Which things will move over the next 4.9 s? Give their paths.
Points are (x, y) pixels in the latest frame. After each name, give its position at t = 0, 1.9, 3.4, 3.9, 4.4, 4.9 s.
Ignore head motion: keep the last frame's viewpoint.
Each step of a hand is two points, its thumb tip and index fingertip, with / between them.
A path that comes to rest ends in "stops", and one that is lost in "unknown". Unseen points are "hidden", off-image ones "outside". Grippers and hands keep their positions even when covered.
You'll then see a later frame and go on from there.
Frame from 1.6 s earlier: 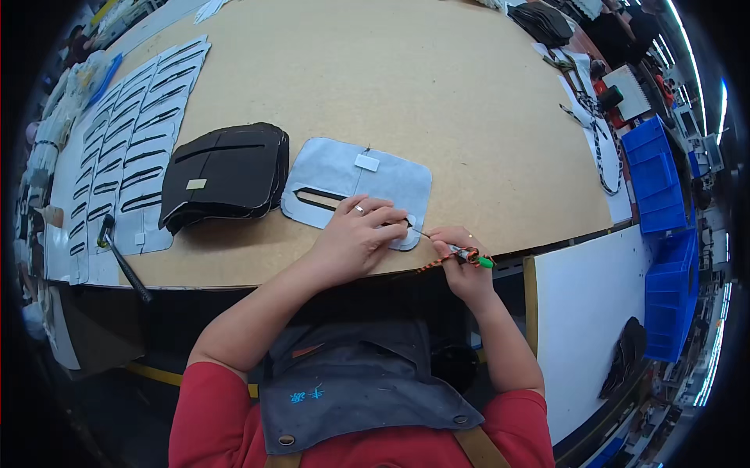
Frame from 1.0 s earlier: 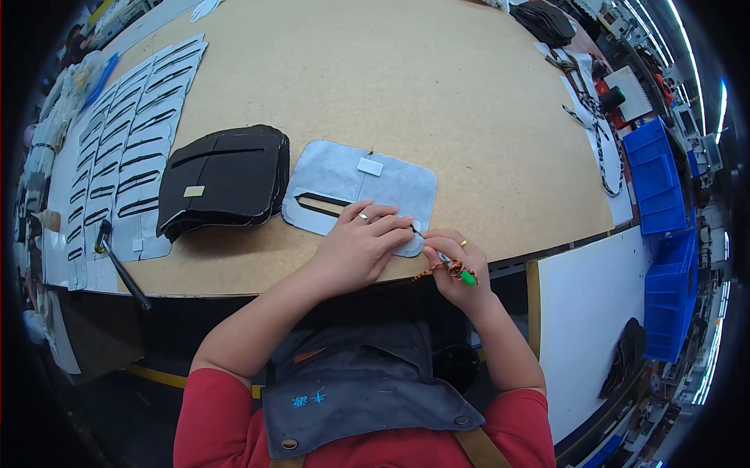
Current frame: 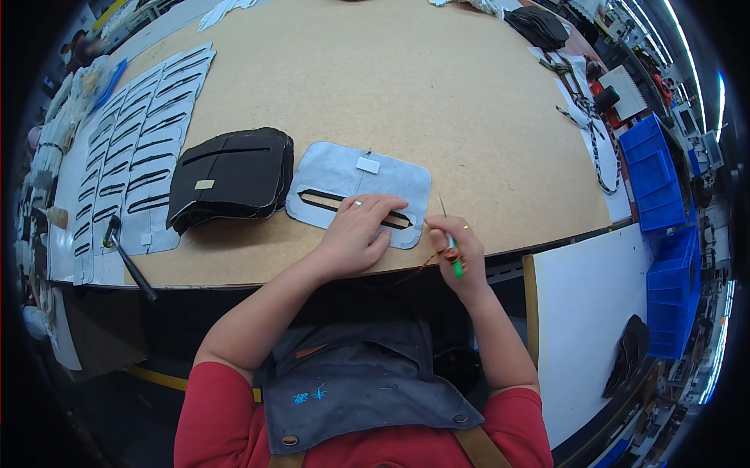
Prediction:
green-handled awl with braided cord: (452, 249) (465, 216) (411, 178) (456, 208) (316, 140) (322, 133)
slotted black panel with pale blue backing: (359, 193) (362, 235) (223, 173) (223, 173) hidden hidden
left hand: (384, 232)/(401, 207) (294, 213)/(290, 192) (165, 232)/(164, 230) (164, 222)/(162, 210) (206, 179)/(201, 163) (207, 190)/(205, 168)
right hand: (427, 235)/(432, 222) (441, 198)/(441, 206) (383, 164)/(380, 162) (437, 192)/(431, 187) (295, 135)/(302, 140) (292, 113)/(293, 138)

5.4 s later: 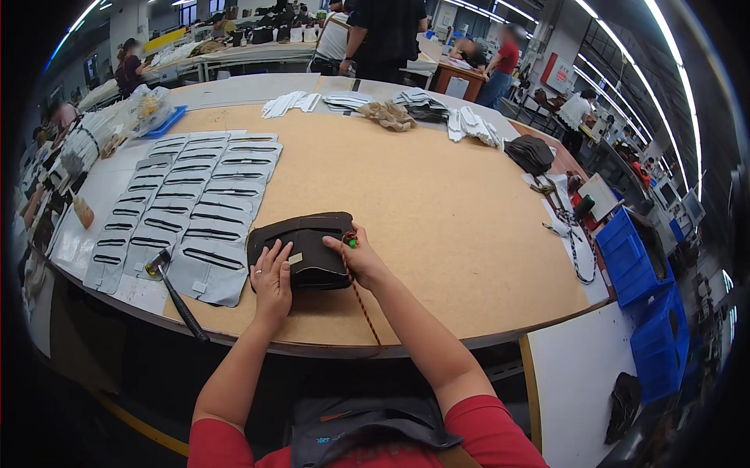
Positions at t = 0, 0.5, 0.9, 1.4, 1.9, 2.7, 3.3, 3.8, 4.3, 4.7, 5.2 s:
green-handled awl with braided cord: (350, 240) (499, 259) (620, 412) (603, 407) (593, 356) (499, 285) (453, 319) (445, 311) (493, 331) (485, 327) (485, 327)
stack of black slotted panels: (305, 250) (448, 243) (610, 392) (587, 376) (562, 358) (600, 406) (599, 405) (599, 405) (599, 405) (597, 413) (600, 415)
slotted black panel with pale blue backing: (209, 274) (209, 274) (209, 274) (209, 274) (209, 274) (209, 274) (209, 274) (186, 271) (203, 247) (308, 287) (318, 290)
right hand: (322, 242)/(343, 230) (467, 247)/(488, 226) (617, 400)/(633, 395) (598, 391)/(610, 388) (573, 368)/(609, 355) (607, 405)/(622, 397) (445, 301)/(444, 291) (438, 307)/(438, 296) (485, 327)/(491, 308) (601, 402)/(612, 404) (586, 375)/(593, 366)

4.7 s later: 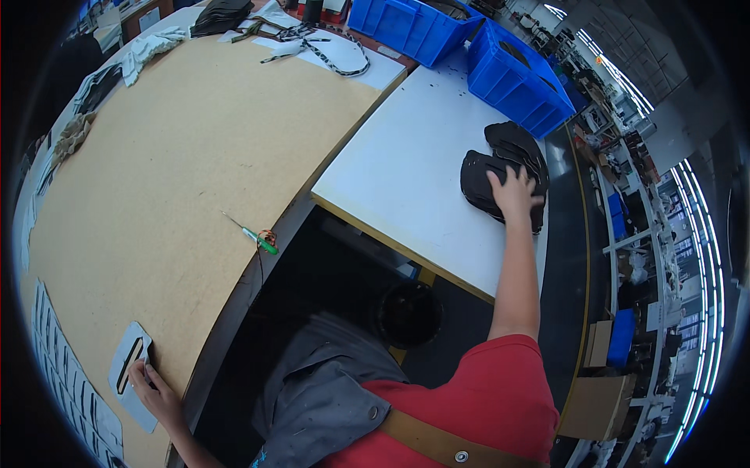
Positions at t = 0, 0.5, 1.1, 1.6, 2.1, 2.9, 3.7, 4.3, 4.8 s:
green-handled awl with braided cord: (255, 239) (255, 239) (255, 239) (207, 261) (174, 298) (233, 349) (217, 328) (204, 335) (194, 282)
slotted black panel with pale blue backing: (135, 374) (133, 378) (143, 394) (155, 395) stops
left hand: (145, 368)/(143, 365) (148, 370)/(145, 367) (185, 365)/(176, 355) (201, 365)/(191, 351) (206, 368)/(193, 349) (198, 363)/(193, 351) (201, 367)/(191, 350) (203, 367)/(194, 347) (202, 366)/(184, 337)
right hand: (490, 173)/(505, 165) (442, 166)/(442, 150) (261, 209)/(234, 206) (212, 254)/(199, 254) (176, 310)/(185, 320) (228, 347)/(213, 348) (212, 340)/(200, 336) (199, 339)/(190, 336) (192, 283)/(194, 297)

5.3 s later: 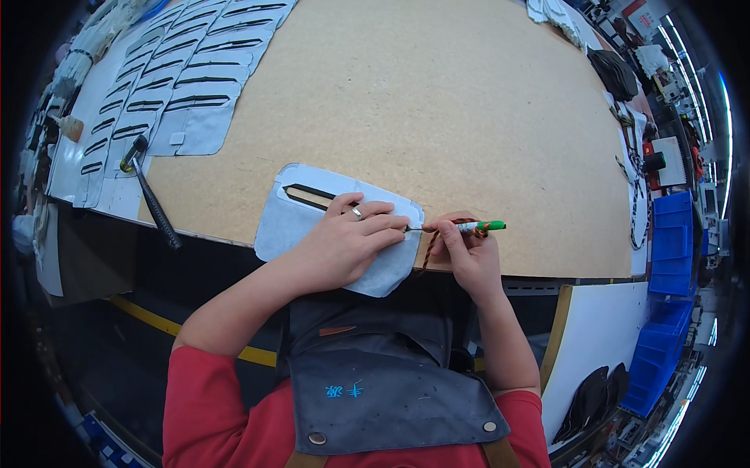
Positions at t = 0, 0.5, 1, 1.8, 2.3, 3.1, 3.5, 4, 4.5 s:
green-handled awl with braided cord: (469, 227) (460, 274) (500, 276) (463, 215) (463, 232) (453, 278) (456, 272) (438, 290) (434, 295)
slotted black panel with pale blue backing: (339, 229) (339, 228) (361, 172) (355, 189) (355, 191) (349, 192) stops
left hand: (376, 247)/(397, 238) (374, 244)/(394, 230) (325, 158)/(333, 147) (372, 254)/(381, 240) (376, 251)/(391, 245) (374, 246)/(393, 236) (373, 251)/(393, 239) (376, 255)/(395, 238) (376, 259)/(399, 240)
right hand: (443, 224)/(431, 227) (436, 266)/(436, 258) (475, 261)/(477, 247) (439, 215)/(425, 223) (429, 237)/(425, 241) (424, 263)/(427, 256) (426, 265)/(428, 256) (412, 268)/(415, 258) (408, 272)/(413, 260)

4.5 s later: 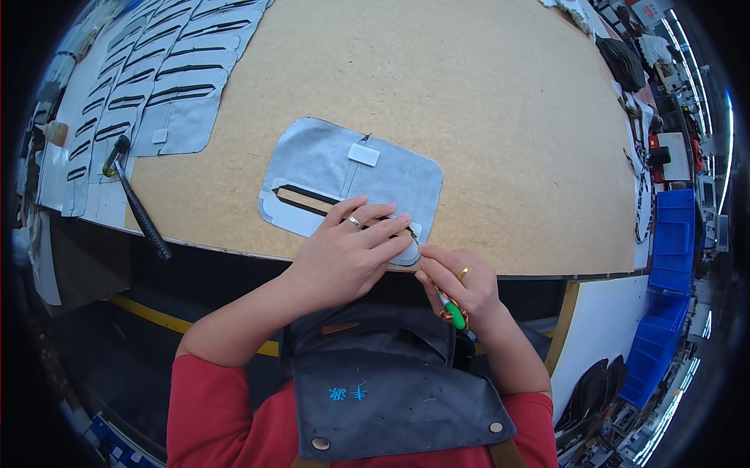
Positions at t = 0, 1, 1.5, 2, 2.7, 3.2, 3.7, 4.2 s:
green-handled awl with braided cord: (445, 300) (487, 240) (496, 238) (480, 225) (468, 280) (467, 279) (467, 280) (482, 256)
left hand: (383, 259)/(407, 239) (377, 253)/(406, 233) (374, 239)/(391, 225) (378, 257)/(399, 245) (386, 246)/(397, 238) (381, 253)/(400, 246) (382, 253)/(402, 241) (383, 247)/(399, 237)
right hand: (418, 275)/(424, 263) (457, 231)/(450, 231) (468, 227)/(459, 226) (448, 225)/(441, 229) (432, 276)/(436, 264) (435, 268)/(438, 261) (436, 268)/(440, 262) (450, 247)/(444, 240)

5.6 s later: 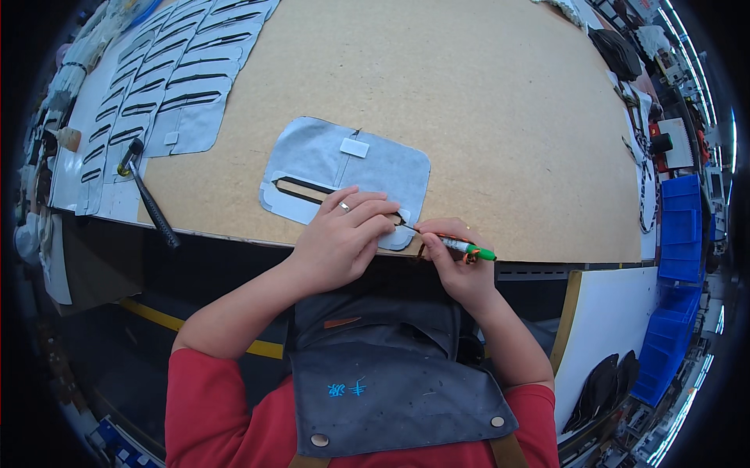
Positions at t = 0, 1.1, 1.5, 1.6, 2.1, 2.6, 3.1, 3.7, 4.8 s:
green-handled awl with braided cord: (455, 245) (450, 281) (440, 282) (436, 285) (461, 265) (459, 251) (466, 276) (509, 238) (486, 197)
slotted black panel with pale blue backing: (346, 181) (345, 182) (346, 181) (346, 182) (346, 181) (346, 181) (345, 182) (367, 220) (368, 195)
left hand: (373, 237)/(387, 229) (376, 234)/(386, 228) (376, 236)/(387, 229) (375, 236)/(386, 230) (374, 236)/(388, 228) (377, 241)/(390, 230) (366, 238)/(376, 224) (280, 199)/(282, 178) (296, 152)/(303, 133)
right hand: (423, 241)/(420, 232) (422, 263)/(422, 255) (415, 264)/(415, 254) (415, 264)/(414, 256) (427, 258)/(428, 247) (429, 247)/(426, 239) (423, 263)/(427, 237) (464, 213)/(469, 209) (463, 180)/(464, 185)

